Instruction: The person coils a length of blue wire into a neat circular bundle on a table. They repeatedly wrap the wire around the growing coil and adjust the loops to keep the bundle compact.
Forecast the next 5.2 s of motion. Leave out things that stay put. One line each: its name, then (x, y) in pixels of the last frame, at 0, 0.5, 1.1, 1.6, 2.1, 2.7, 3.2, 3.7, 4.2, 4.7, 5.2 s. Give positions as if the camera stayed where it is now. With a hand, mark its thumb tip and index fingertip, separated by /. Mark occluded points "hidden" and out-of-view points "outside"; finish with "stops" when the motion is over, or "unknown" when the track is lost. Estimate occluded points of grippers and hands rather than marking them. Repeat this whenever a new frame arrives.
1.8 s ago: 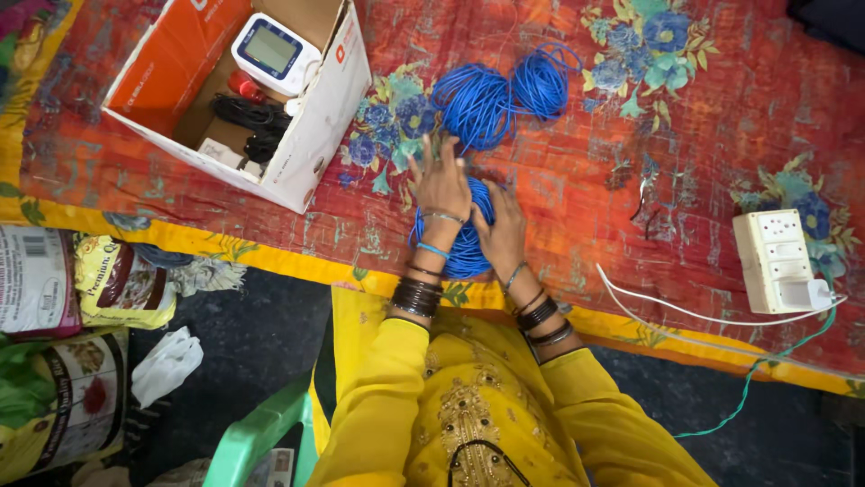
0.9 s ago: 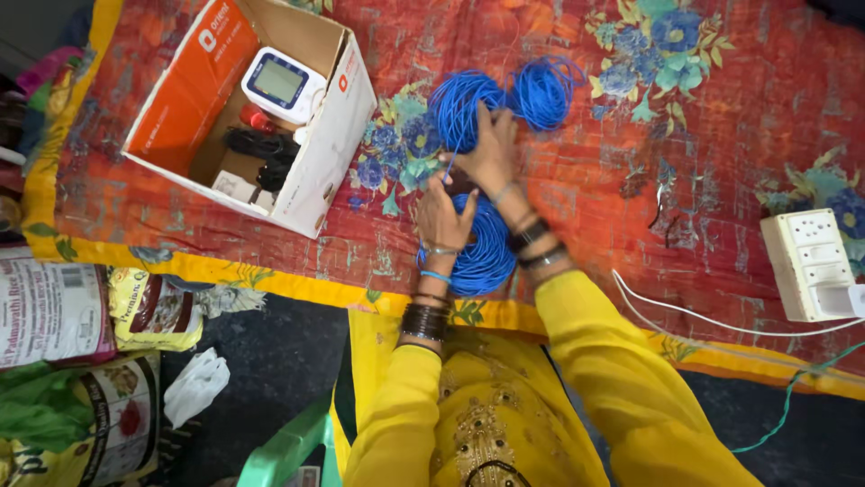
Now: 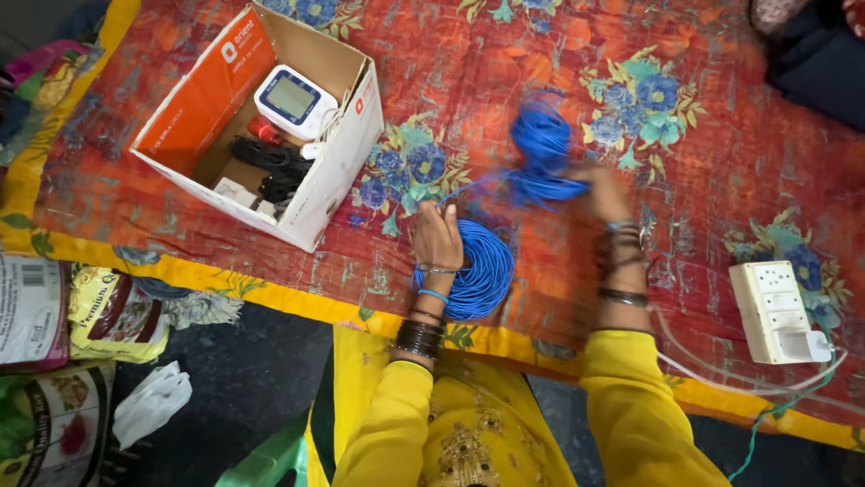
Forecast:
medium loose blue wire bundle: (547, 183) (577, 190) (586, 194) (577, 189) outside (568, 63) stops
left hand: (454, 206)/(438, 206) (453, 211)/(445, 206) (456, 212)/(446, 207) (457, 211)/(448, 211) (456, 212)/(448, 211) (458, 211)/(449, 211) (486, 227)/(459, 209) (494, 221)/(463, 215) (491, 219)/(461, 211) (493, 221)/(464, 214) (493, 281)/(485, 254)
right hand: (577, 175)/(563, 174) (598, 197)/(600, 170) (576, 214)/(586, 176) (583, 192)/(600, 175) (617, 16)/(668, 1) (526, 163)/(522, 158) (485, 199)/(485, 192) (535, 270)/(538, 256) (504, 298)/(513, 288) (472, 320)/(512, 300) (465, 314)/(501, 304)

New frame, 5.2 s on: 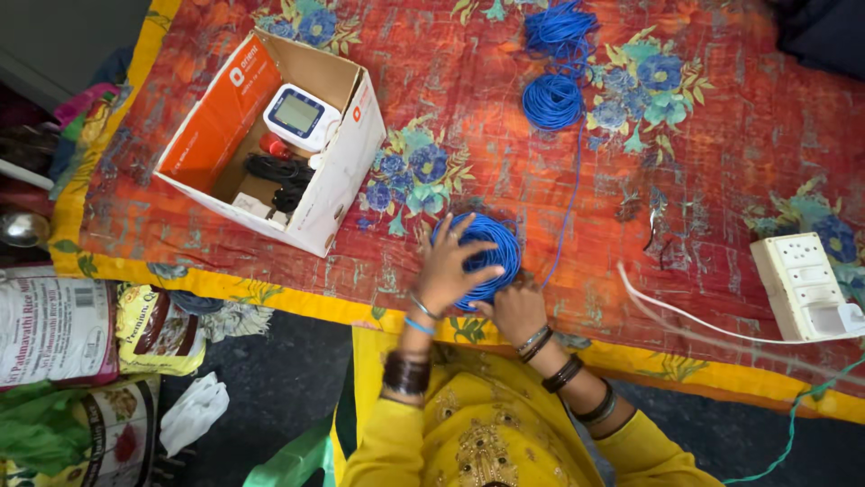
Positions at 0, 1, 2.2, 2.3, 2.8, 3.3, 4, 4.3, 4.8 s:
large blue wire coil: (477, 261) (471, 233) stops
left hand: (496, 272)/(488, 247) (502, 233)/(476, 208) (454, 246)/(440, 236) (451, 245)/(439, 237) (414, 249)/(410, 241) (475, 216)/(466, 188) (471, 212)/(469, 186) stops
right hand: (473, 309)/(510, 298) (519, 299)/(505, 275) (508, 195)/(513, 181) (498, 182)/(508, 172) (440, 191)/(449, 184) (483, 189)/(496, 188) (556, 163)/(569, 163) (572, 145)/(580, 140) (599, 125)/(590, 123)

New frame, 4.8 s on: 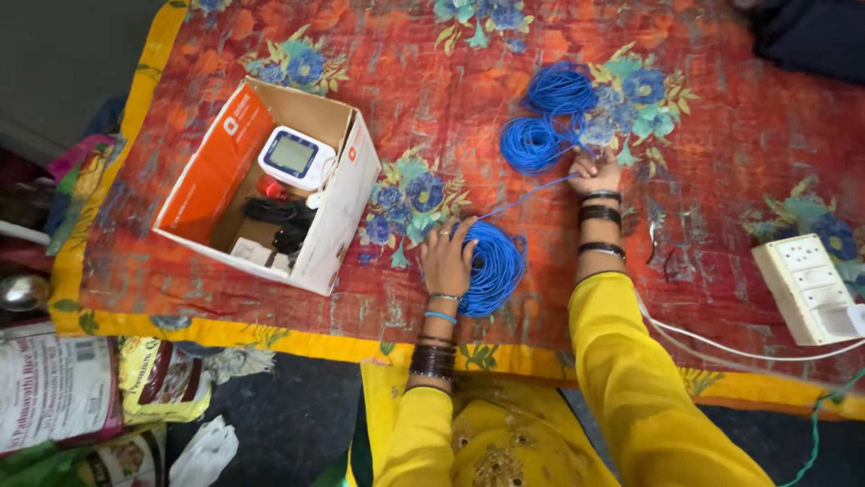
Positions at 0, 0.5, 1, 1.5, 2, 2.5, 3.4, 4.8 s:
medium loose blue wire bundle: (561, 91) (610, 86) (563, 97) (563, 97) (563, 97) (563, 97) (562, 142) (595, 181)
small blue wire bundle: (530, 145) (530, 145) (530, 145) (556, 159) (672, 174) (589, 19) (554, 44) (554, 44)
right hand: (598, 144)/(590, 142) (556, 97)/(544, 103) (594, 144)/(618, 129) (546, 158)/(576, 136) (683, 159)/(687, 155) (640, 70)/(657, 25) (583, 164)/(599, 145) (623, 186)/(640, 151)

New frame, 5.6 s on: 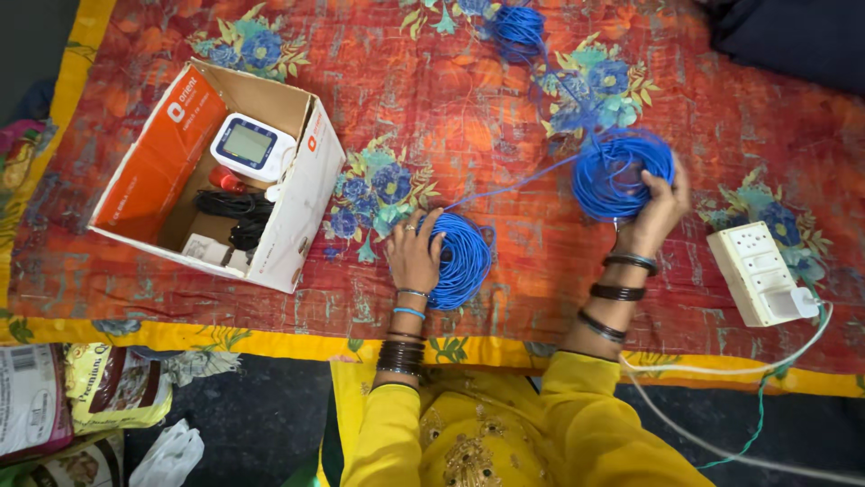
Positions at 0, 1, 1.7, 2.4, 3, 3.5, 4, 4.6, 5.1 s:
medium loose blue wire bundle: (622, 174) (591, 180) (712, 42) hidden hidden hidden hidden hidden hidden
left hand: (443, 233)/(437, 208) (443, 230)/(437, 205) (444, 230)/(438, 205) (442, 229)/(436, 205) (440, 229)/(435, 205) (440, 231)/(434, 207) (438, 233)/(432, 208) (420, 260)/(388, 238) (455, 262)/(448, 223)
right hand: (642, 177)/(661, 149) (560, 197)/(636, 191) (636, 57)/(684, 42) (461, 183)/(451, 176) (526, 231)/(534, 220) (509, 298)/(517, 291) (456, 315)/(482, 294) (455, 270)/(482, 252) (458, 258)/(463, 241)

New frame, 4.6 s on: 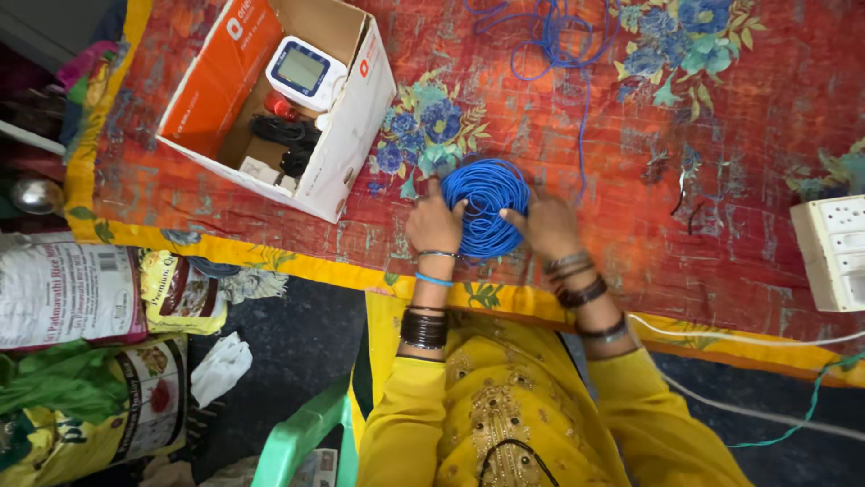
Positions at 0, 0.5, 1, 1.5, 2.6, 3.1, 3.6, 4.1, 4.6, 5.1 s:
large blue wire coil: (484, 207) (484, 209) (472, 213) (466, 204) (467, 218) (469, 214) (467, 210) (474, 224) (473, 220) (472, 205)
left hand: (466, 202)/(436, 175) (501, 207)/(499, 166) (473, 186)/(448, 172) (438, 185)/(421, 173) (469, 204)/(454, 168) (457, 202)/(426, 180) (462, 208)/(429, 169) (474, 207)/(486, 174) (458, 204)/(442, 173) (451, 205)/(421, 184)
right hand: (500, 215)/(532, 200) (505, 203)/(513, 187) (555, 159)/(572, 142) (491, 221)/(515, 189) (506, 181)/(516, 159) (534, 197)/(539, 191) (479, 224)/(505, 197) (491, 215)/(488, 184) (547, 160)/(558, 147) (480, 223)/(518, 188)

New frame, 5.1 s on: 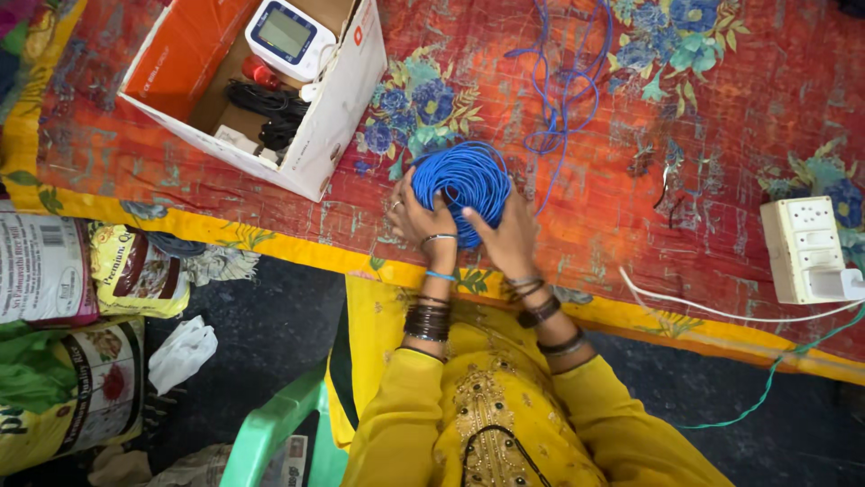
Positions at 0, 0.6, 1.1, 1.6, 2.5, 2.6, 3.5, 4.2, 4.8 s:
large blue wire coil: (461, 192) (448, 198) (455, 200) (453, 192) (445, 198) stops
left hand: (439, 192)/(410, 168) (463, 193)/(486, 144) (458, 188)/(463, 152) (449, 185)/(427, 147) (501, 189)/(498, 170) (505, 198)/(503, 172) (501, 203)/(500, 186) (497, 187)/(491, 177) (495, 183)/(494, 175)
right hand: (469, 211)/(507, 177) (473, 206)/(494, 163) (496, 181)/(504, 162) (523, 171)/(529, 165) (477, 214)/(496, 183) (484, 215)/(498, 185) (531, 178)/(543, 159) (543, 169)/(551, 149) (588, 195)/(574, 190)

